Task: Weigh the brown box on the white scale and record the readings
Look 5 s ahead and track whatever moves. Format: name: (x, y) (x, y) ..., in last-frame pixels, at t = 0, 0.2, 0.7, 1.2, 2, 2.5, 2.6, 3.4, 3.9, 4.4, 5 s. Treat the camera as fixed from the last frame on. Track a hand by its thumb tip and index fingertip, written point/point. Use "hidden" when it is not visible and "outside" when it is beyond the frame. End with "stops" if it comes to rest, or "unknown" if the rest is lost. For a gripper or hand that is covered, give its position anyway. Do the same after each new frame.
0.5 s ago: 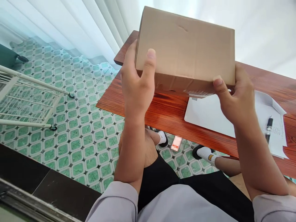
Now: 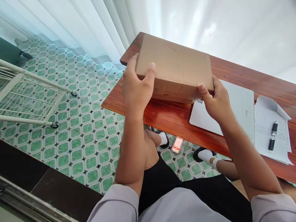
brown cardboard box: (175, 68) (174, 70) (173, 75) (171, 78) (197, 87) stops
black and silver pen: (273, 136) (273, 136) (273, 136) (273, 136) (273, 136) (273, 136) (273, 136) (273, 136) (273, 136) (268, 136) outside
left hand: (153, 64)/(147, 54) (154, 66)/(149, 55) (151, 72)/(146, 61) (149, 77)/(145, 69) (170, 71)/(176, 51) (224, 105)/(240, 103) (232, 116)/(246, 116) (265, 171)/(259, 167) (280, 180)/(280, 178) (272, 173)/(286, 176) (270, 174)/(282, 174)
right hand: (199, 84)/(200, 74) (197, 86)/(199, 76) (194, 89)/(197, 78) (189, 91)/(195, 78) (205, 102)/(207, 86) (246, 121)/(243, 128) (252, 126)/(249, 133) (286, 140)/outside (286, 136)/(280, 127) (275, 133)/(268, 129) (291, 132)/(287, 136)

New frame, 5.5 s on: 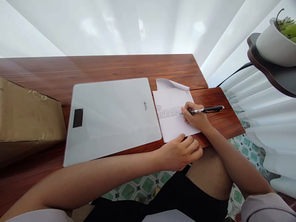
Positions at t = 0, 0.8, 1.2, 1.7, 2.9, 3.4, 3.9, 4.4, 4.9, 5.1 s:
black and silver pen: (203, 110) (203, 110) (202, 110) (202, 109) (175, 115) (169, 119) stops
left hand: (191, 156)/(199, 148) (191, 154)/(196, 148) (191, 154)/(196, 148) (191, 154)/(196, 148) (195, 155)/(200, 150) (186, 207)/(186, 201) (144, 194)/(145, 187) outside unknown
right hand: (180, 108)/(187, 115) (181, 108)/(186, 115) (181, 107)/(187, 115) (182, 107)/(188, 115) (180, 103)/(170, 101) (175, 108)/(167, 106) (171, 110)/(164, 107) (96, 127)/(86, 124) outside outside

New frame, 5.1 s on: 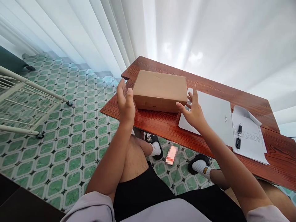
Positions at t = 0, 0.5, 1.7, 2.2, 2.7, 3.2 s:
brown cardboard box: (160, 91) (160, 90) (176, 86) (200, 91) (220, 101) (227, 108)
left hand: (131, 88)/(124, 78) (139, 92)/(134, 84) (146, 91)/(146, 79) (173, 97)/(175, 84) (193, 108)/(196, 93) (198, 113)/(203, 99)
right hand: (176, 104)/(194, 84) (172, 106)/(180, 92) (190, 106)/(199, 90) (213, 113)/(222, 99) (232, 123)/(238, 112) (239, 128)/(245, 118)

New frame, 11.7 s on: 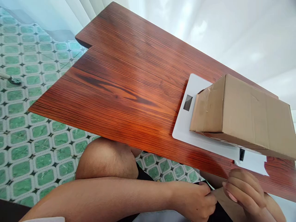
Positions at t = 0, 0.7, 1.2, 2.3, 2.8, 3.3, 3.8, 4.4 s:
left hand: (207, 213)/(199, 205) (183, 197)/(178, 196) (185, 200)/(178, 196) (182, 198)/(176, 197) (182, 199)/(176, 196) (185, 201)/(175, 198) (183, 203)/(176, 201) (182, 201)/(176, 199)

